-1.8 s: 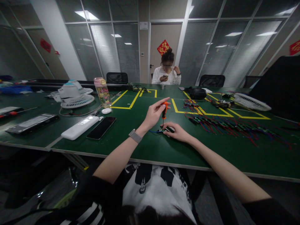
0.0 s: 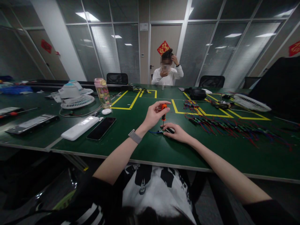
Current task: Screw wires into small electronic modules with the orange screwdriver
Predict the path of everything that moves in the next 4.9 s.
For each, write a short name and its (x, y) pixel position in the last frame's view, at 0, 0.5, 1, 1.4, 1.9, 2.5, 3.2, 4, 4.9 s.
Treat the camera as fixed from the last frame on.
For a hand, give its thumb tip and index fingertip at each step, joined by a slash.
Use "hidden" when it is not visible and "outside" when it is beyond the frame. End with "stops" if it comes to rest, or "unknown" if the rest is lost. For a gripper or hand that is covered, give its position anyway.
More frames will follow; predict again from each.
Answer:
left hand: (170, 109)/(171, 103) (167, 106)/(169, 103) (166, 105)/(170, 100) (166, 106)/(169, 100) (164, 104)/(169, 99) (167, 107)/(172, 100) (166, 106)/(172, 100) stops

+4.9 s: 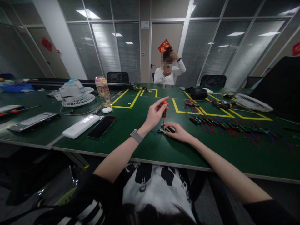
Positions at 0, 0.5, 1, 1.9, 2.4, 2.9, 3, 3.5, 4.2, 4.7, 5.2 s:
orange-handled screwdriver: (164, 112) (164, 113) (164, 112) (165, 113) (165, 113) (164, 115) (165, 114) (169, 115) stops
left hand: (166, 104)/(169, 98) (167, 106)/(169, 98) (167, 106)/(169, 97) (166, 105)/(171, 98) (169, 106)/(172, 99) (169, 107)/(171, 100) (170, 107)/(174, 99) (103, 113)/(106, 105) (102, 119)/(104, 115) (101, 123)/(99, 115) (105, 118)/(107, 115)
right hand: (164, 133)/(163, 131) (164, 133)/(163, 131) (164, 133)/(163, 131) (164, 132)/(163, 131) (165, 132)/(164, 131) (164, 130)/(162, 126) (164, 127)/(162, 125) (165, 125)/(164, 126) stops

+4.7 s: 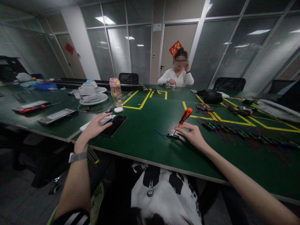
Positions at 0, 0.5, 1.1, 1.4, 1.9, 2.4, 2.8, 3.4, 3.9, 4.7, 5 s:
orange-handled screwdriver: (184, 119) (182, 119) (182, 118) (180, 119) (174, 117) (175, 117) (176, 117) (174, 117) stops
left hand: (113, 122)/(112, 114) (118, 117)/(119, 114) (184, 118)/(188, 111) (184, 115)/(191, 108) (176, 112)/(181, 105) (178, 110)/(184, 104) (181, 110)/(184, 106) (175, 110)/(178, 103) stops
right hand: (176, 129)/(176, 130) (175, 128)/(175, 130) (174, 129)/(174, 131) (175, 130)/(173, 124) (208, 115)/(225, 106) (173, 134)/(173, 132) (172, 137)/(172, 135) (172, 136)/(172, 135) (172, 136)/(172, 135) (180, 141)/(174, 135) (180, 141)/(174, 133)

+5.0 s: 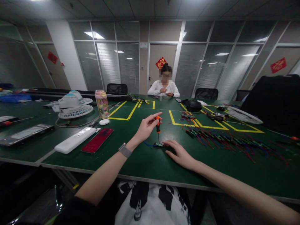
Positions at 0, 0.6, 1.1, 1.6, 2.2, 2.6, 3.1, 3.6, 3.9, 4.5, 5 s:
left hand: (159, 121)/(162, 113) (161, 121)/(164, 114) (163, 122)/(169, 115) (165, 120)/(167, 116) (161, 119)/(165, 114) (162, 119)/(165, 115) (162, 120)/(165, 115) (162, 119)/(166, 113) (162, 120)/(165, 115) (161, 119)/(167, 114) (162, 120)/(164, 114)
right hand: (167, 151)/(161, 143) (161, 147)/(159, 146) (160, 147)/(160, 147) (161, 147)/(160, 146) (160, 146)/(159, 145) (160, 146)/(159, 145) (161, 147)/(159, 145) (161, 147)/(159, 145) (160, 147)/(161, 130) (160, 149)/(159, 145) (161, 147)/(159, 145)

